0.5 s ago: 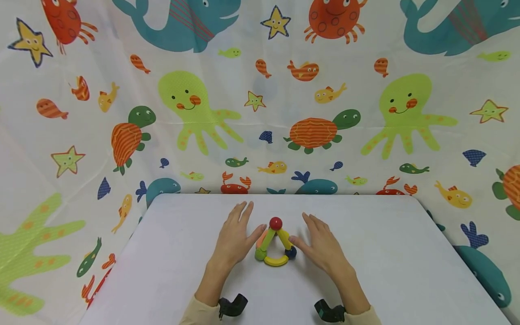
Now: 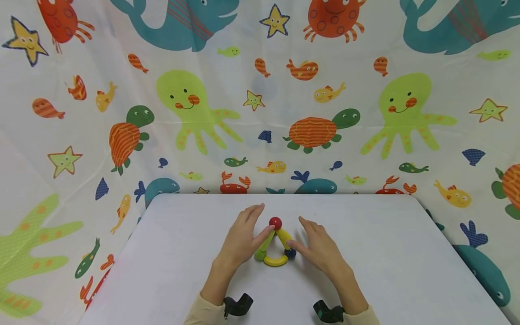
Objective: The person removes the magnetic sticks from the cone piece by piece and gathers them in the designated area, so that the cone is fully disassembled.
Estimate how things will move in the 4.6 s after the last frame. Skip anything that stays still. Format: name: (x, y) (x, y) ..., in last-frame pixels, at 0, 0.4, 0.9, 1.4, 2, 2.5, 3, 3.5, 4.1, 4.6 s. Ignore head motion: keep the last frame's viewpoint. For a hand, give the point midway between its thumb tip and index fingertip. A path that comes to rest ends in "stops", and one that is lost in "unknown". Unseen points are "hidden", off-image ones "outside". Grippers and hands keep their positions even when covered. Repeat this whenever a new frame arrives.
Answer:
red magnetic ball: (275, 223) (275, 223) (275, 223) (273, 225) (268, 227) (268, 227) (268, 227) (268, 227) (266, 224) (262, 222)
left hand: (264, 218) (270, 220) (276, 224) (273, 226) (269, 229) (268, 230) (268, 231) (268, 230) (267, 227) (265, 225)
right hand: (289, 231) (287, 236) (283, 243) (281, 252) (276, 254) stops

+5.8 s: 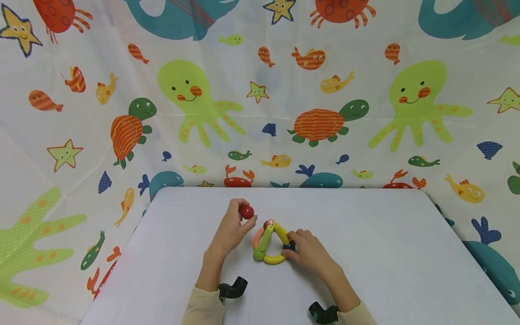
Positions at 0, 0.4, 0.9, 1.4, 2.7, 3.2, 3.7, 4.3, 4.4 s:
red magnetic ball: (247, 212) (239, 207) (233, 212) (234, 218) stops
left hand: (247, 213) (238, 207) (229, 212) (231, 219) stops

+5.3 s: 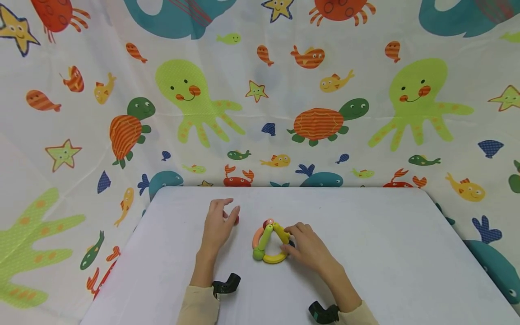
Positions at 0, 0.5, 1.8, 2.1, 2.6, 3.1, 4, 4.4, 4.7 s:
straight yellow magnetic stick: (281, 233) (281, 233) (283, 233) (284, 234) (285, 234) (291, 234) (311, 246) (311, 249) (311, 251)
straight light green magnetic stick: (265, 237) (265, 237) (262, 236) (261, 237) (257, 240) (248, 244) (239, 255) stops
left hand: (231, 204) (251, 216) (265, 230) (263, 236) (258, 236) (244, 243) (229, 258) (231, 262) (231, 263)
right hand: (279, 241) (276, 236) (276, 230) (276, 229) (276, 231) (286, 232) (309, 249) (310, 254) (308, 256)

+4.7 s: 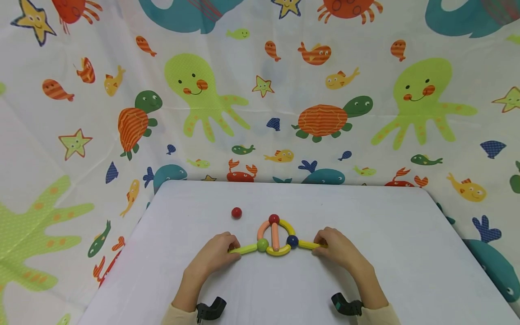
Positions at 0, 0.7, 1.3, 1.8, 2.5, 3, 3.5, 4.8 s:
left hand: (234, 255) (238, 249) (262, 241) (273, 245) stops
right hand: (310, 251) (307, 247) (295, 245) (294, 247) (294, 247) (294, 247) (297, 245) (313, 246)

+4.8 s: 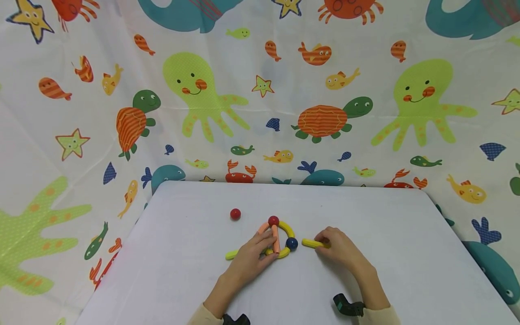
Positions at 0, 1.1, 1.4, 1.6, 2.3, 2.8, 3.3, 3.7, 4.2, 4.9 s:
straight yellow magnetic stick: (317, 245) (318, 230) (319, 225) (320, 220) (324, 207) stops
right hand: (312, 247) (313, 231) (315, 226) (316, 221) (321, 208) (324, 203) (324, 203) (320, 202) (312, 207) (296, 217)

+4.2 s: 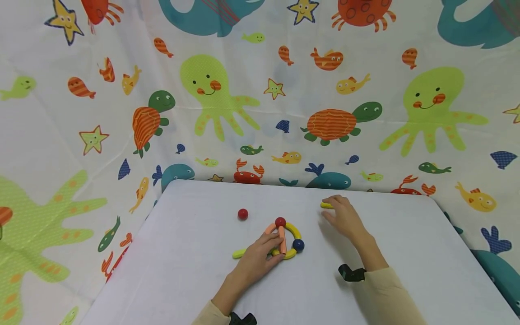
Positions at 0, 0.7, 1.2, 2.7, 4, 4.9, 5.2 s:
straight light green magnetic stick: (245, 253) (245, 253) (245, 253) (245, 253) (245, 253) (275, 289) (279, 294)
straight pink magnetic stick: (282, 240) (282, 240) (282, 240) (284, 244) (288, 240) (293, 235) (293, 238)
ring of curved magnetic sticks and balls: (283, 240) (283, 241) (283, 241) (284, 245) (282, 246) (290, 251) (292, 253)
left hand: (280, 249) (280, 249) (281, 249) (282, 252) (279, 253) (272, 241) (274, 243)
right hand: (319, 209) (304, 218) (294, 222) (282, 238) (281, 239) (289, 236) (286, 240)

